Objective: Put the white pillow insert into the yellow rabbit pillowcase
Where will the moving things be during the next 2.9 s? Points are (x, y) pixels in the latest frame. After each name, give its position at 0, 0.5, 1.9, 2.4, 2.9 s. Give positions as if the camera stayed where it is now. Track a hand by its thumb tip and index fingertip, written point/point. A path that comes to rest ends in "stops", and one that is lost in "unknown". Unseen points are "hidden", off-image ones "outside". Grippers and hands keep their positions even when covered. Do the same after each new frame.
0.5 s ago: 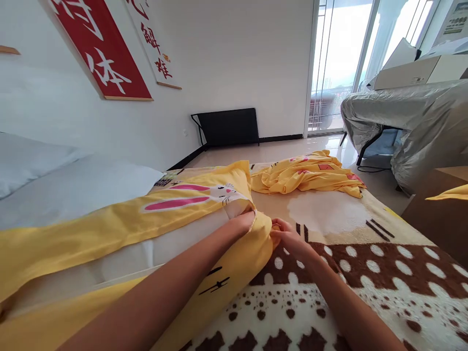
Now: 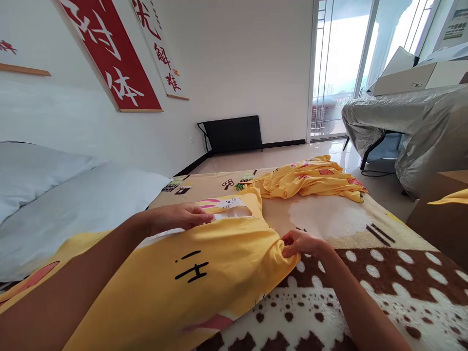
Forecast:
yellow rabbit pillowcase: (179, 268) (202, 219) (231, 243) (206, 277) (119, 86)
white pillow insert: (179, 229) (252, 176) (231, 204) (204, 225) hidden
left hand: (216, 222)/(209, 231) (212, 117)/(213, 130) (212, 301)/(226, 288) (131, 279)/(150, 271) outside
right hand: (284, 255)/(280, 251) (247, 320)/(243, 320) (293, 239)/(292, 237) (288, 281)/(290, 282) (259, 9)/(267, 26)

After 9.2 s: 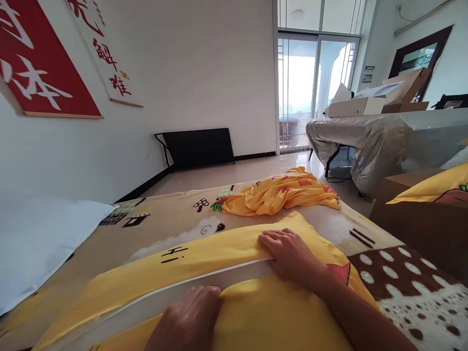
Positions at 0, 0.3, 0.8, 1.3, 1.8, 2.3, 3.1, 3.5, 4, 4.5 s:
yellow rabbit pillowcase: (234, 297) (240, 298) (228, 254) (261, 309) (258, 323) (255, 329) (261, 312) (264, 301) (267, 309) (265, 308)
white pillow insert: (197, 286) (172, 293) (195, 287) (205, 280) (199, 292) (193, 293) (202, 285) (207, 277) (203, 283) (199, 287)
left hand: (215, 301)/(218, 311) (230, 279)/(229, 289) (303, 298)/(306, 258) (310, 271)/(300, 248) (304, 254)/(295, 245) (302, 254)/(300, 250) (304, 249)/(305, 235) (308, 243)/(304, 240) (304, 235)/(306, 231) (303, 235)/(308, 236)
right hand: (272, 255)/(262, 252) (296, 250)/(285, 254) (303, 234)/(292, 235) (308, 229)/(295, 218) (303, 235)/(287, 224) (306, 226)/(295, 219) (310, 226)/(299, 219) (298, 224)/(292, 216) (306, 227)/(292, 215) (307, 225)/(295, 216)

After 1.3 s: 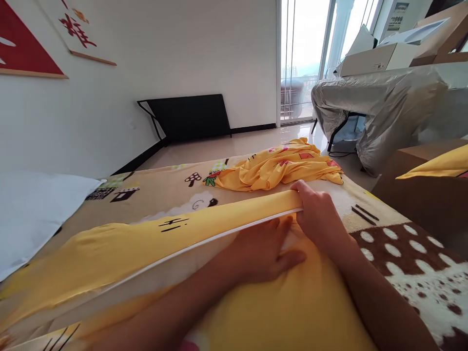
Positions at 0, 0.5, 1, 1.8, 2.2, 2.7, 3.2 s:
yellow rabbit pillowcase: (245, 297) (241, 312) (238, 315) (246, 295) (251, 283) (254, 290) (252, 289)
white pillow insert: (175, 270) (169, 282) (165, 281) (178, 270) (185, 261) (181, 267) (176, 271)
left hand: (304, 257)/(294, 229) (298, 237)/(288, 225) (295, 236)/(294, 231) (299, 231)/(301, 214) (303, 222)/(299, 218) (299, 214)/(302, 209) (298, 215)/(304, 215)
right hand: (305, 209)/(290, 196) (298, 216)/(280, 203) (302, 205)/(289, 198) (307, 205)/(295, 197) (294, 202)/(287, 193) (303, 205)/(287, 192) (303, 203)/(290, 193)

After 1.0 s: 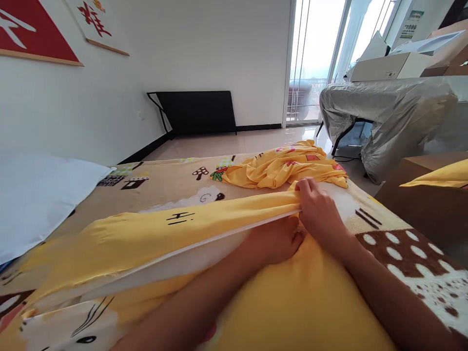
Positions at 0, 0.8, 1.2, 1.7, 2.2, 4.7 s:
yellow rabbit pillowcase: (249, 297) (255, 282) (259, 271) (261, 278) (259, 277) (251, 278)
white pillow insert: (183, 261) (193, 254) (200, 245) (195, 251) (191, 254) (191, 266)
left hand: (304, 231)/(301, 226) (307, 226)/(309, 211) (310, 219)/(305, 216) (307, 211)/(309, 207) (306, 212)/(311, 212) unknown
right hand: (312, 202)/(299, 195) (316, 202)/(303, 194) (302, 199)/(296, 191) (310, 203)/(296, 190) (311, 201)/(299, 191) (303, 203)/(290, 191)

